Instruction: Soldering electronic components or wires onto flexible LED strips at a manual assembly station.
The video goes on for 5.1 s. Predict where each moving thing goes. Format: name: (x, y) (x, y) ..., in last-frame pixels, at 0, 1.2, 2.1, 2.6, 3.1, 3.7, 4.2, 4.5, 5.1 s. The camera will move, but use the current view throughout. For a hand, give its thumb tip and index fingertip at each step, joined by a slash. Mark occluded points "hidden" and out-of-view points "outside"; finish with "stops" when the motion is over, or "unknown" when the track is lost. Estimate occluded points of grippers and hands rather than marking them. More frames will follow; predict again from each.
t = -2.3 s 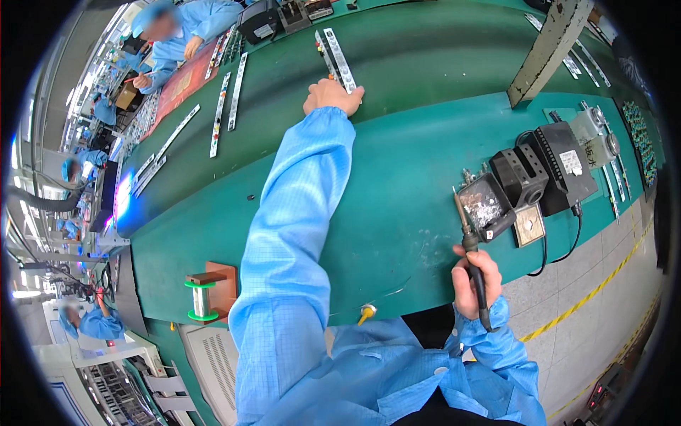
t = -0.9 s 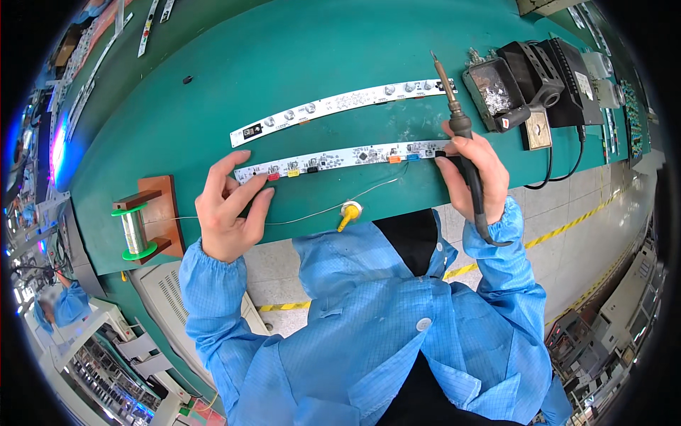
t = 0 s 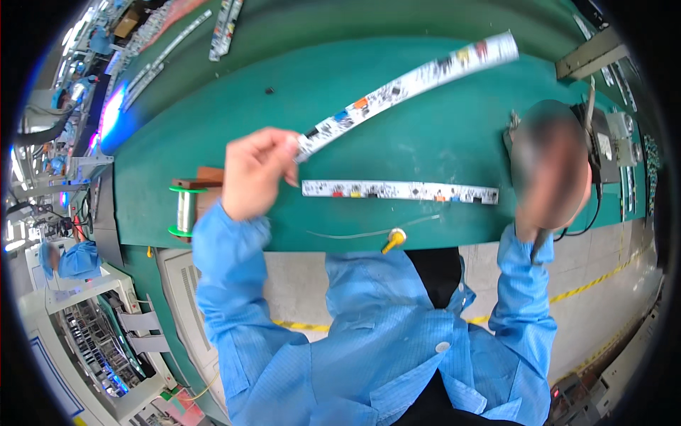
black-handled soldering iron: hidden (495, 169) (487, 253) (468, 253) (467, 250) (544, 223) (529, 205) (529, 199) (529, 198)
white LED circuit strip: (402, 88) (394, 169) (400, 170) stops
thin solder wire: (367, 234) (367, 234) (372, 253) (364, 249) (363, 246) (353, 241) (360, 225) stops
left hand: (293, 144)/(302, 144) (303, 165)/(303, 160) (412, 225)/(416, 220) (410, 214)/(411, 212) (414, 211)/(413, 209) (443, 229)/(445, 223) (448, 211)/(449, 208) stops
right hand: (552, 162)/(580, 150) (483, 164)/(481, 139) (482, 265)/(486, 253) (462, 253)/(465, 243) (461, 250)/(463, 240) (542, 235)/(547, 212) (531, 205)/(524, 194) (533, 200)/(523, 190) (535, 198)/(525, 190)

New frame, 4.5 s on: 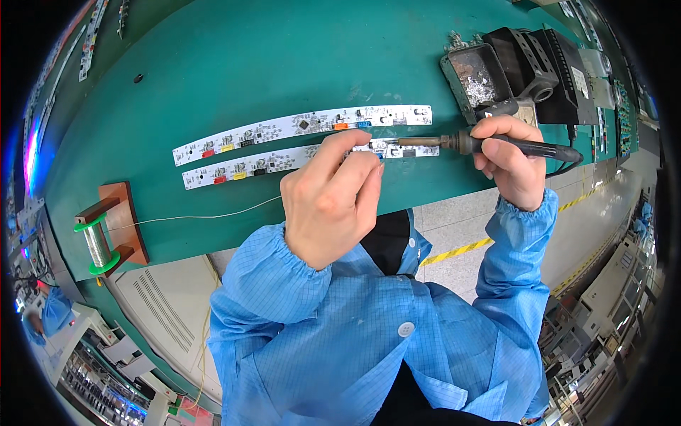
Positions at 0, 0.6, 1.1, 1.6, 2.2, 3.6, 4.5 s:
black-handled soldering iron: (484, 144) (483, 141) (512, 151) (481, 121) (480, 117) (506, 159) (493, 166)
white LED circuit strip: (310, 157) (310, 157) (310, 157) (310, 157) (310, 157) (310, 157) (319, 166)
thin solder wire: (266, 202) (265, 207) (253, 192) (257, 180) (256, 180) (237, 236) (258, 232)
left hand: (374, 167)/(372, 165) (372, 173)/(369, 168) (358, 145)/(358, 141) (364, 135)/(362, 134) (359, 142)/(361, 138) (325, 206)/(321, 199) (177, 196)/(173, 180)
right hand: (489, 145)/(474, 132) (492, 143)/(477, 132) (518, 167)/(517, 139) (486, 120)/(465, 104) (489, 114)/(466, 102) (493, 171)/(511, 143) (445, 170)/(489, 164)

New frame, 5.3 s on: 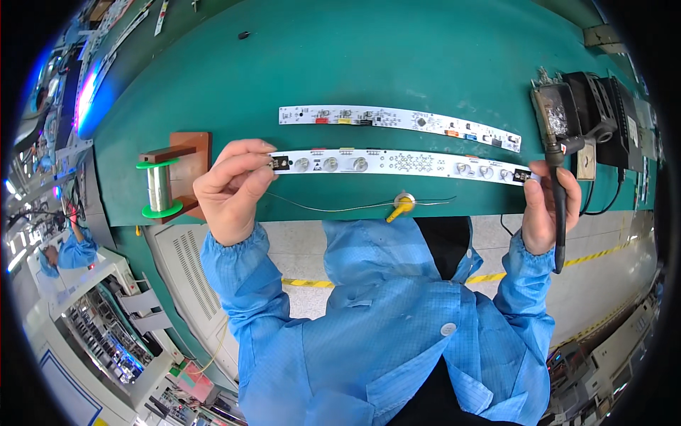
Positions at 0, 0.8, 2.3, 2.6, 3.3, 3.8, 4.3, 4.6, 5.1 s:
black-handled soldering iron: (557, 176) (569, 175) (565, 173) (567, 170) (572, 167) (578, 179) (582, 171) (590, 182) (583, 199)
white LED circuit strip: (402, 163) outside stops
white LED circuit strip: (409, 119) (409, 119) (407, 157) (416, 159) (430, 159) (415, 164) (420, 154) outside outside
left hand: (267, 175)/(265, 159) (232, 59)/(231, 47) (259, 181)/(247, 153) (279, 184)/(270, 152) (276, 171)/(282, 156) (230, 155)/(245, 142) (247, 141)/(260, 147) (230, 21)/(249, 19) (365, 128)/(363, 89)
right hand: (527, 187)/(558, 167) (539, 177)/(559, 151) (529, 181)/(562, 156) (543, 181)/(570, 161) (550, 182)/(577, 162) (531, 201)/(567, 175) (539, 177)/(556, 147) (561, 180)/(571, 150) (579, 191)/(570, 153)

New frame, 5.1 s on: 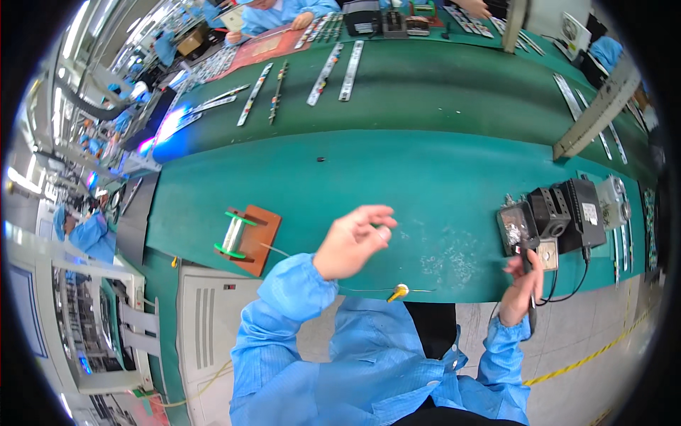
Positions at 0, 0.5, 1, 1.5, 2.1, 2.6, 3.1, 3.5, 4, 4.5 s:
black-handled soldering iron: (527, 272) (580, 270) (569, 260) (562, 243) stops
left hand: (386, 233)/(389, 212) (414, 349)/(421, 342) (418, 338)/(425, 331) (434, 321)/(443, 310) (316, 159)/(316, 156) (499, 179)/(496, 178) (489, 150)/(486, 150) (442, 166)/(435, 168) (448, 173)/(439, 179) (439, 178)/(432, 183)
right hand: (534, 273)/(529, 250) (587, 264)/(582, 261) (569, 250)/(567, 245) (570, 250)/(559, 241) (613, 273)/(608, 256) (601, 288)/(599, 270) (608, 302)/(606, 286) (602, 240)/(601, 226) (603, 170)/(599, 166) (566, 122)/(583, 115)

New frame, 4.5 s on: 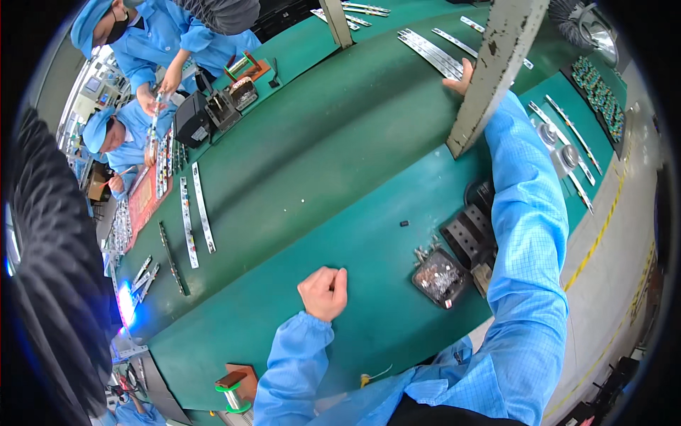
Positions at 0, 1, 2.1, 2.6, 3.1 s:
white LED circuit strip: (436, 51) (634, 189) (343, 341) (347, 331) (351, 328)
white LED circuit strip: (433, 54) (625, 216) (352, 351) stops
white LED circuit strip: (430, 58) (619, 214) (360, 364) stops
left hand: (341, 270)/(338, 279) (334, 279)/(334, 284) (285, 362)/(282, 356) (287, 358)/(284, 356) (291, 366)/(287, 364)
right hand: (450, 77)/(465, 54) (609, 271)/(607, 230) (409, 326)/(399, 312) (417, 317)/(410, 314) (425, 327)/(425, 322)

